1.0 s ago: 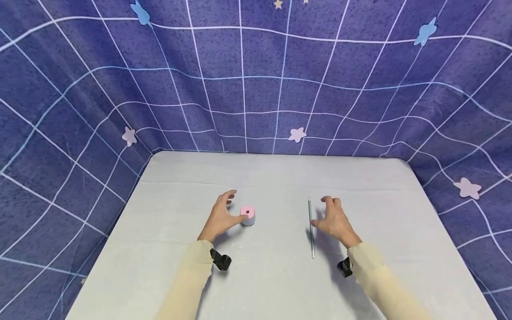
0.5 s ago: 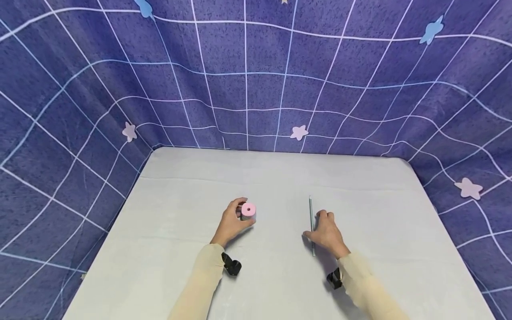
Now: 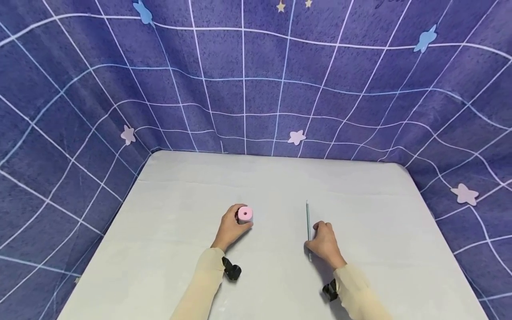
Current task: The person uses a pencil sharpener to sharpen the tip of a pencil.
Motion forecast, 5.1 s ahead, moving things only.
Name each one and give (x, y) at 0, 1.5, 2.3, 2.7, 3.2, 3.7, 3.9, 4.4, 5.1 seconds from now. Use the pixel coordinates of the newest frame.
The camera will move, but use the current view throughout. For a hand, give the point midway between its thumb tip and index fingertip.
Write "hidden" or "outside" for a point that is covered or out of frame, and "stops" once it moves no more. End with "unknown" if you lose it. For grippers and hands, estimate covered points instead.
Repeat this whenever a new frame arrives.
pink and blue pencil sharpener: (245, 216) (232, 202) (244, 199) (251, 203) (258, 208) (253, 217) (253, 226) (257, 232) (255, 230)
green striped pencil: (309, 231) (323, 207) (304, 203) (295, 204) (291, 207) (289, 218) (295, 226) (298, 234) (284, 235)
left hand: (243, 215) (229, 202) (241, 200) (249, 204) (257, 210) (254, 223) (256, 233) (260, 239) (257, 232)
right hand: (306, 237) (323, 216) (310, 207) (301, 206) (294, 207) (291, 216) (292, 223) (292, 231) (282, 239)

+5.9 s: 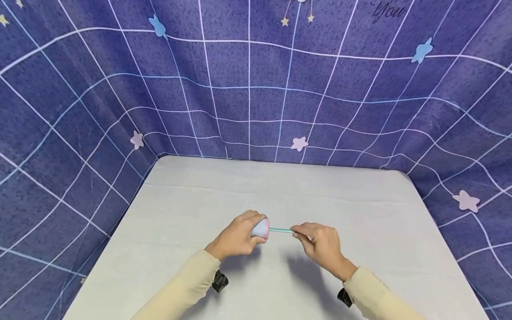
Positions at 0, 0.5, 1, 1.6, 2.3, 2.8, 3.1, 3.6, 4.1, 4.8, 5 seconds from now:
pink and blue pencil sharpener: (259, 228) (258, 220) (252, 221) (260, 223) (252, 220) (261, 229) (256, 219) (252, 219) (262, 226) (256, 220) (255, 221)
green striped pencil: (292, 232) (286, 224) (287, 222) (288, 225) (288, 219) (290, 228) (290, 219) (287, 219) (291, 227) (291, 219) (292, 218)
left hand: (261, 230) (259, 220) (257, 221) (262, 223) (259, 220) (265, 226) (261, 218) (259, 220) (265, 225) (261, 224) (261, 227)
right hand: (286, 231) (284, 226) (285, 218) (284, 227) (284, 215) (288, 229) (286, 218) (285, 214) (287, 229) (290, 215) (289, 214)

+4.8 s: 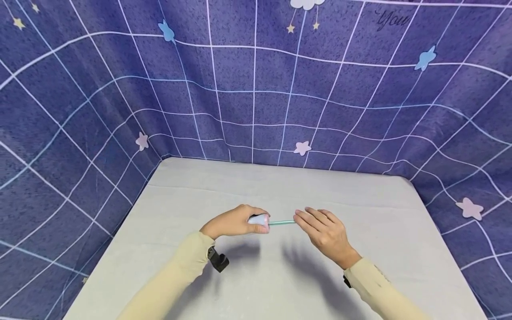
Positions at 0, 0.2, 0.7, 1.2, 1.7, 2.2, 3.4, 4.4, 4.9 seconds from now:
pink and blue pencil sharpener: (258, 222) (258, 223) (265, 218) (261, 213) (254, 209) (258, 215) (265, 215) (265, 210) (262, 216)
green striped pencil: (294, 221) (295, 221) (294, 220) (290, 215) (291, 211) (294, 217) (300, 217) (298, 210) (296, 217)
left hand: (264, 226) (264, 229) (267, 218) (261, 210) (257, 208) (262, 215) (268, 216) (268, 209) (266, 218)

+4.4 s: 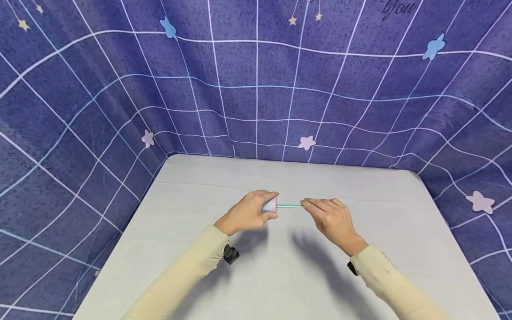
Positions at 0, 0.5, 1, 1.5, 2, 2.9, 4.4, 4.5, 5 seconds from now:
pink and blue pencil sharpener: (269, 205) (266, 211) (266, 215) (266, 217) (262, 225) (267, 219) (260, 214) stops
green striped pencil: (302, 205) (299, 213) (298, 217) (294, 219) (296, 225) (294, 220) (291, 212) (291, 213) (289, 219)
left hand: (272, 205) (269, 214) (266, 223) (267, 221) (264, 235) (267, 217) (262, 216) (261, 221) (263, 221)
right hand: (298, 204) (297, 210) (294, 217) (293, 220) (295, 221) (292, 226) (289, 212) (286, 212) (284, 224)

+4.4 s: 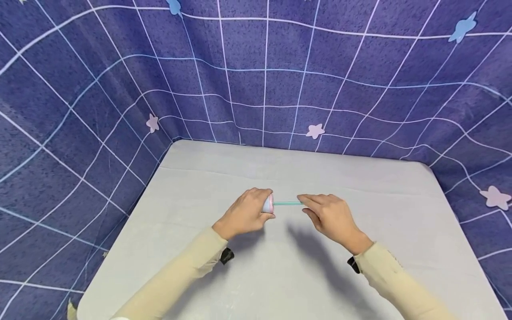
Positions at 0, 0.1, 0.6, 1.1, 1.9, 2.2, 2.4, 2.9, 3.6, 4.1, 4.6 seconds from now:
pink and blue pencil sharpener: (266, 204) (265, 205) (266, 208) (272, 222) (265, 214) (272, 219) (275, 220) (278, 223) (265, 210) (278, 218) (268, 209)
green striped pencil: (298, 204) (298, 205) (295, 211) (296, 225) (301, 215) (304, 223) (303, 222) (302, 224) (299, 212) (302, 218) (300, 212)
left hand: (268, 207) (267, 211) (268, 211) (271, 218) (270, 221) (276, 224) (279, 222) (278, 216) (270, 216) (278, 217) (273, 211)
right hand: (296, 203) (293, 203) (290, 215) (293, 230) (299, 210) (301, 219) (300, 225) (298, 228) (298, 208) (301, 222) (297, 213)

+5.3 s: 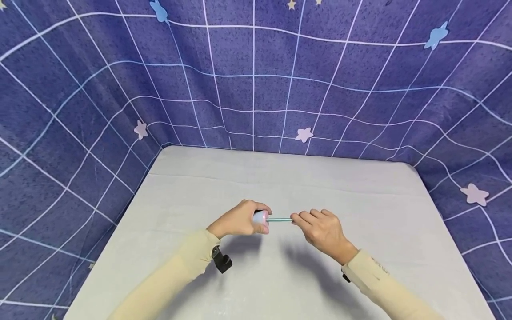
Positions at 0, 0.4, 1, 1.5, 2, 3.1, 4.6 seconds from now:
pink and blue pencil sharpener: (260, 220) (266, 222) (264, 215) (261, 213) (265, 219) (265, 223) (270, 221)
right hand: (287, 217) (287, 224) (288, 210) (285, 212) (287, 221) (285, 229) (291, 224)

